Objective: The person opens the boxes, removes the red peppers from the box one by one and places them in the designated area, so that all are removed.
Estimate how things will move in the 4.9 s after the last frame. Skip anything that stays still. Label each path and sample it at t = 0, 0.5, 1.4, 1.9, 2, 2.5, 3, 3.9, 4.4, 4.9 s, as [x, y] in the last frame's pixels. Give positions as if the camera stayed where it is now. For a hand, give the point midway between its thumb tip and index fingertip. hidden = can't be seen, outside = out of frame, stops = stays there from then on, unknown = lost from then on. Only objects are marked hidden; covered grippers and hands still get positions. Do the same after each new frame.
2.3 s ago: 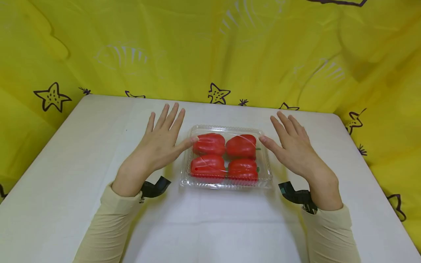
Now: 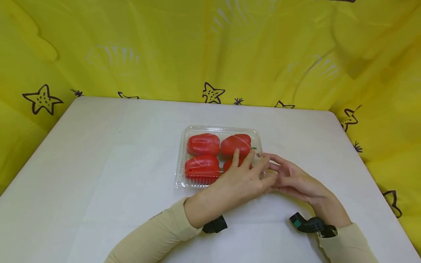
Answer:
left hand: [270, 181] [266, 181] [266, 179] [269, 177] [270, 177] [269, 180] [236, 174] [192, 166] [192, 164] [190, 161]
right hand: [269, 169] [269, 170] [268, 171] [268, 170] [267, 170] [265, 168] [266, 167] [260, 168] [258, 162] [256, 164]

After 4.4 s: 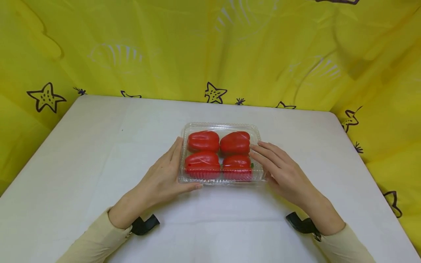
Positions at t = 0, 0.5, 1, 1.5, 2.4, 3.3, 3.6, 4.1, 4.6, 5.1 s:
clear plastic clamshell box: [221, 154] [221, 153] [221, 152] [223, 152] [225, 151] [227, 149] [227, 147] [226, 144] [228, 145] [226, 150]
left hand: [194, 162] [193, 159] [192, 157] [190, 156] [189, 157] [199, 161] [199, 165] [197, 169] [199, 172] [199, 172]
right hand: [261, 161] [258, 162] [258, 161] [257, 163] [264, 156] [272, 121] [267, 121] [269, 120] [269, 124] [264, 131]

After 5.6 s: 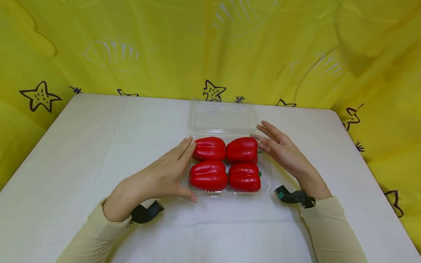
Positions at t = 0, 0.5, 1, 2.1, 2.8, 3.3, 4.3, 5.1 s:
red bell pepper: [241, 150] [241, 150] [241, 150] [240, 148] [242, 149] [241, 149] [243, 146] [261, 135]
right hand: [263, 130] [264, 128] [261, 131] [245, 149] [244, 146] [242, 149] [244, 147] [262, 135]

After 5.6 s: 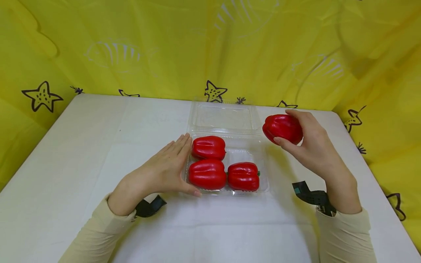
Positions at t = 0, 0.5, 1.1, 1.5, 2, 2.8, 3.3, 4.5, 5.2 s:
red bell pepper: [283, 129] [285, 134] [282, 139] stops
right hand: [284, 128] [287, 131] [282, 135] [281, 136] [280, 136] [278, 134] [267, 138] [237, 175] [235, 178]

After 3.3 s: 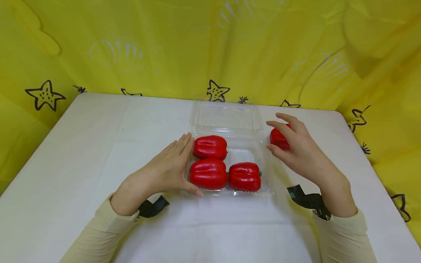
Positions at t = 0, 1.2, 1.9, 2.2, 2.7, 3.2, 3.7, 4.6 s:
red bell pepper: [245, 177] [244, 178] [244, 177] [245, 177] [246, 173] [259, 166] [274, 155] [306, 141]
right hand: [270, 137] [240, 175] [238, 178] [239, 178] [241, 174] [255, 168] [270, 156] [303, 140]

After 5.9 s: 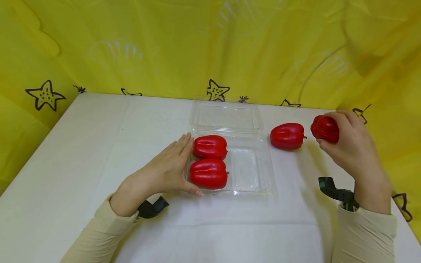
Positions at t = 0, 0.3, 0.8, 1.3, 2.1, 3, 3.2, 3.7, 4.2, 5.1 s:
red bell pepper: [328, 129] [326, 131] [323, 135] [319, 138] stops
right hand: [327, 131] [327, 132] [323, 136] [316, 139] [318, 140] [300, 130] [295, 130] [278, 136] [257, 145] [223, 169]

